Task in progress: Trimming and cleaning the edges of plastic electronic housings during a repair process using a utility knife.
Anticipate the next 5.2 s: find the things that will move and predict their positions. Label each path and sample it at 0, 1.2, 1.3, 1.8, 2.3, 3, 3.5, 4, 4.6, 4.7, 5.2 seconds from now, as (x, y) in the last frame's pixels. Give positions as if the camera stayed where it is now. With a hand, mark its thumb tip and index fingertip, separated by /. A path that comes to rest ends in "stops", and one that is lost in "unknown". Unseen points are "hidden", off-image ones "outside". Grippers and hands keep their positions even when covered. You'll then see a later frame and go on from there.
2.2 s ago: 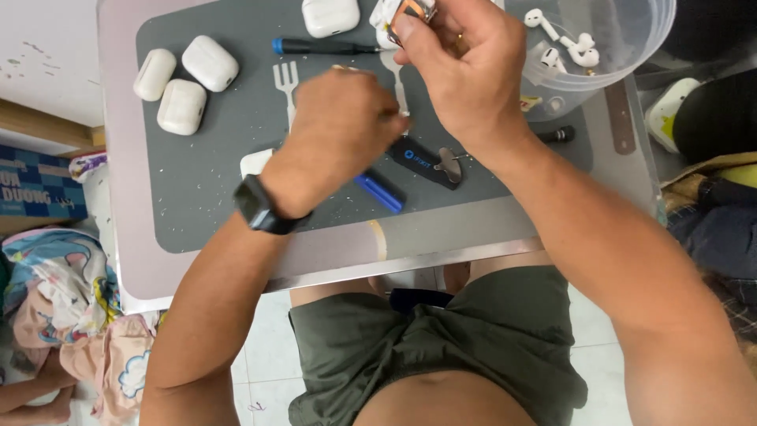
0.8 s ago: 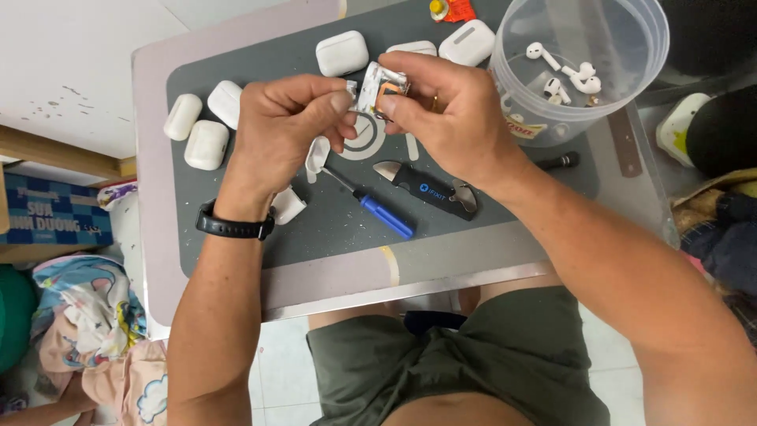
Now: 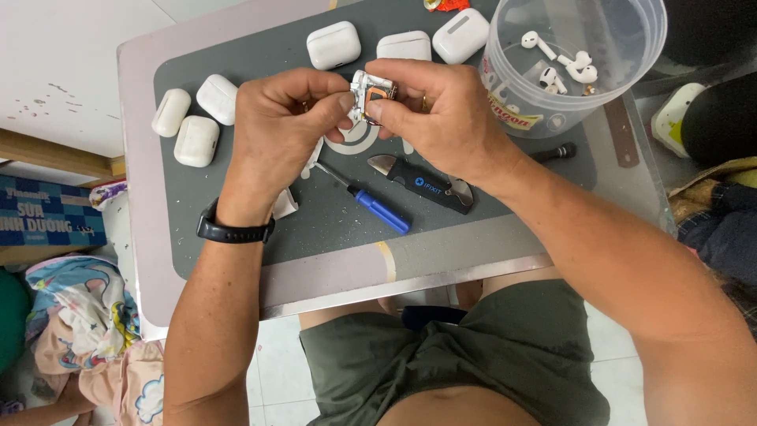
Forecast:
earbud case inner assembly with copper coil: (374, 97) (370, 92) (367, 95) (370, 93) (364, 107) (378, 96) (378, 92) (373, 98) (368, 102) (369, 92) (339, 153)
small silver metal hinge: (352, 99) (345, 100) (341, 107) (323, 81) (344, 103) hidden hidden (350, 103) (350, 100) (350, 98) (298, 67)
left hand: (349, 97)/(352, 98) (358, 112)/(350, 108) (356, 116)/(339, 120) (321, 92)/(328, 91) (345, 114)/(347, 120) (351, 108)/(356, 123) (358, 112)/(366, 89) (357, 112)/(356, 122) (354, 112)/(342, 131) (356, 109)/(342, 125) (312, 84)/(312, 84)
right hand: (371, 108)/(365, 71) (372, 107)/(365, 65) (372, 110)/(362, 70) (371, 108)/(362, 64) (368, 119)/(359, 84) (381, 105)/(371, 86) (379, 104)/(367, 79) (372, 113)/(361, 77) (376, 105)/(370, 60) (379, 99)/(373, 56) (388, 140)/(375, 159)

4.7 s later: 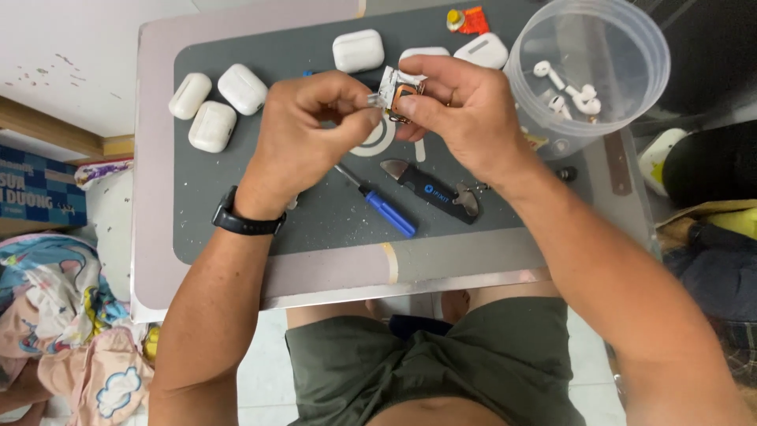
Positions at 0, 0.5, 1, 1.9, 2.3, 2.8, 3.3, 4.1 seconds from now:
earbud case inner assembly with copper coil: (401, 93) (378, 142) (389, 116) hidden hidden hidden (398, 142) (398, 142)
small silver metal hinge: (374, 99) (329, 65) (323, 56) (302, 88) (307, 115) (321, 120) (334, 106) (321, 172)
white earbud case lid: (325, 150) (325, 150) (325, 150) (325, 150) (325, 150) (325, 150) (319, 126) (301, 68)
left hand: (378, 111)/(363, 124) (339, 82)/(339, 82) (338, 69)/(329, 70) (305, 104)/(303, 76) (304, 129)/(310, 104) (317, 138)/(313, 114) (319, 127)/(310, 147) (306, 77)/(296, 45)
right hand: (400, 104)/(398, 64) (409, 142)/(399, 156) (395, 126)/(399, 92) (388, 120)/(382, 115) (346, 128)/(368, 133) (324, 108)/(317, 110) (342, 97)/(332, 101) (319, 160)/(316, 165)

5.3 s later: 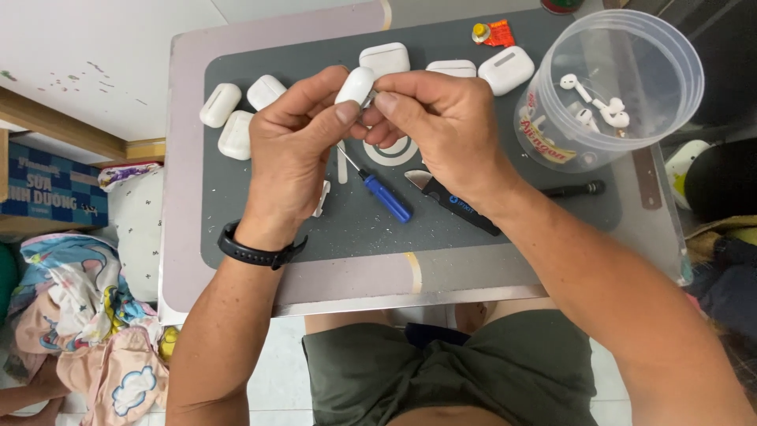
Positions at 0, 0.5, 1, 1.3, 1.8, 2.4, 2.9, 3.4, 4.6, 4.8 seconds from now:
small silver metal hinge: (370, 99) (371, 103) (369, 121) (367, 120) (376, 122) (369, 99) (365, 117) (370, 114) (387, 114) (385, 110)
white earbud case lid: (355, 89) (361, 94) (367, 110) (360, 121) (360, 118) (356, 97) (355, 102) (363, 102) (347, 107) (349, 108)
left hand: (352, 110)/(347, 73) (355, 111)/(353, 79) (359, 114)/(366, 91) (358, 112)/(354, 124) (364, 115)/(354, 118) (357, 117)/(342, 71) (353, 120)/(338, 68) (357, 121)/(344, 77) (339, 122)/(327, 58) (342, 124)/(327, 61)
right hand: (380, 99)/(364, 88) (381, 97)/(370, 98) (378, 98)/(375, 122) (375, 108)/(368, 119) (377, 103)/(368, 114) (374, 114)/(370, 107) (369, 129)/(370, 120) (372, 133)/(370, 123) (389, 106)/(380, 127) (388, 103)/(381, 129)

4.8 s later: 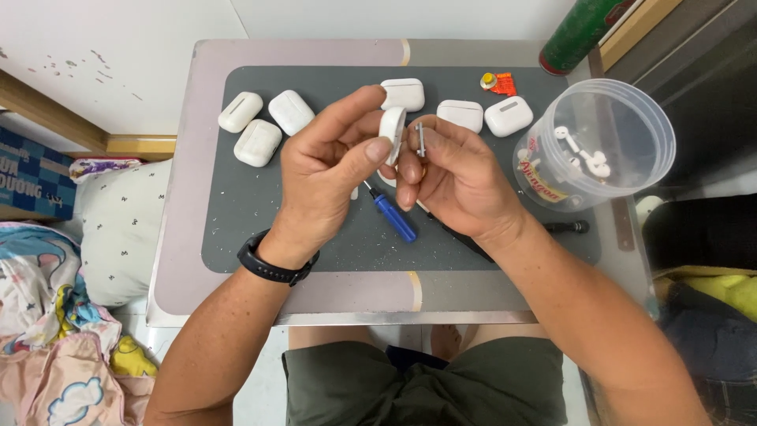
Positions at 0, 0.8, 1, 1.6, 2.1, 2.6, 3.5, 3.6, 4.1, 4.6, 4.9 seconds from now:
small silver metal hinge: (420, 140) (405, 130) (404, 134) (401, 137) (401, 139) (403, 138) (408, 134) (408, 134) (409, 134) (417, 134) (411, 139)
white earbud case lid: (392, 134) (388, 116) (386, 115) (392, 131) (390, 132) (392, 130) stops
left hand: (383, 146)/(377, 90) (378, 126)/(370, 88) (379, 125)/(369, 86) (385, 132)/(387, 100) (387, 134)/(386, 100) (388, 136)/(384, 97) (391, 136)/(391, 104) (392, 137)/(393, 108) (396, 138)/(392, 113) (399, 149)/(391, 117) (391, 151)/(386, 109)
right hand: (425, 134)/(413, 155) (410, 130)/(390, 132) (407, 134)/(389, 138) (407, 134)/(391, 152) (408, 134)/(392, 153) (406, 141)/(394, 149) (408, 142)/(398, 150) (411, 142)/(400, 148) (407, 148)/(400, 148) (414, 147)/(410, 149) (416, 151)/(410, 153)

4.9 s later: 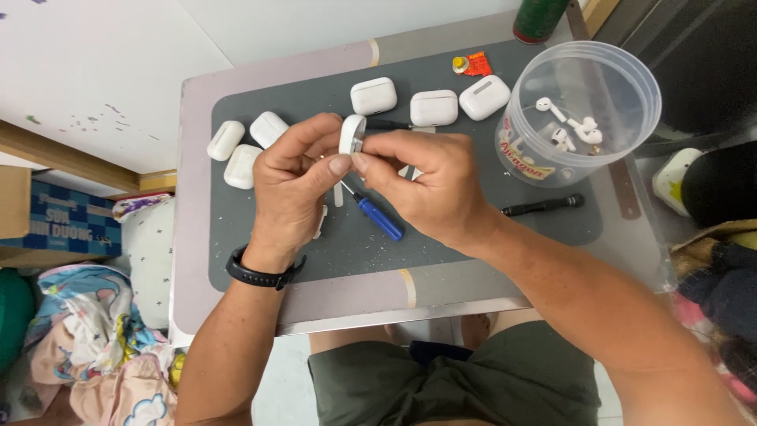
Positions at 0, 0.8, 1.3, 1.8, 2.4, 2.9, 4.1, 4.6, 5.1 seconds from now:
small silver metal hinge: (357, 144) (359, 144) (362, 143) (374, 136) (374, 132) (381, 134) hidden (416, 81) (394, 105)
white earbud case lid: (351, 135) (349, 135) (353, 133) (361, 132) (361, 131) (369, 133) (406, 85) (404, 79) (382, 101)
left hand: (349, 157)/(338, 118) (357, 160)/(343, 122) (358, 157)/(341, 119) (361, 162)/(346, 123) (361, 159)/(343, 123) (374, 158)/(364, 125) (364, 171)/(378, 171) (356, 137)/(368, 118) (372, 129)/(377, 129)
right hand: (364, 155)/(358, 158) (360, 150)/(356, 157) (363, 151)/(362, 162) (372, 138)/(367, 157) (372, 133)/(365, 150) (383, 123)/(376, 148) (423, 83)/(431, 94) (413, 76)/(411, 102) (397, 97)/(394, 120)

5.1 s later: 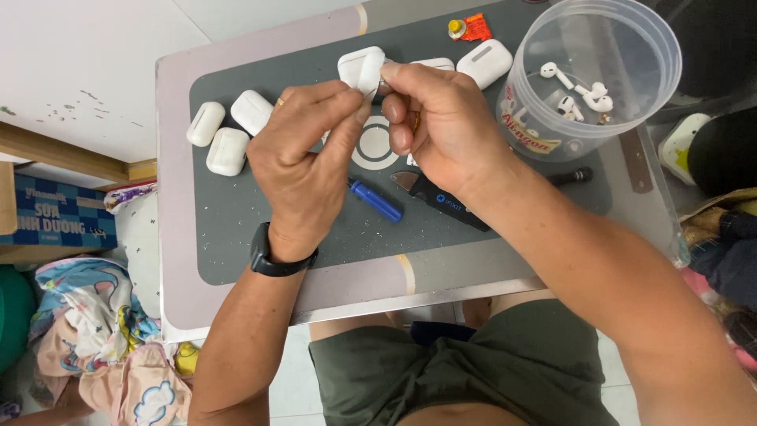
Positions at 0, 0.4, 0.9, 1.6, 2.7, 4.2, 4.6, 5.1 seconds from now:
small silver metal hinge: (384, 76) (390, 72) (389, 71) (389, 69) (384, 78) (388, 76) (372, 77) (366, 74)
white earbud case lid: (370, 72) (375, 69) (375, 69) (374, 69) (369, 73) (377, 52) hidden hidden
thin metal hinge pin: hidden (379, 97) (378, 99) (379, 98) (376, 96) (369, 108) (354, 96) hidden
left hand: (360, 104)/(365, 104) (373, 102)/(370, 120) (373, 98)/(369, 131) (370, 101)/(369, 131) (369, 105)/(370, 142) (354, 121)/(371, 132) (344, 109)/(361, 121) (355, 114)/(364, 137)
right hand: (387, 67)/(385, 94) (390, 64)/(396, 98) (389, 67)/(387, 93) (386, 70)/(382, 101) (380, 78)/(378, 107) (382, 88)/(375, 112) (363, 98)/(363, 115) (365, 93)/(368, 106)

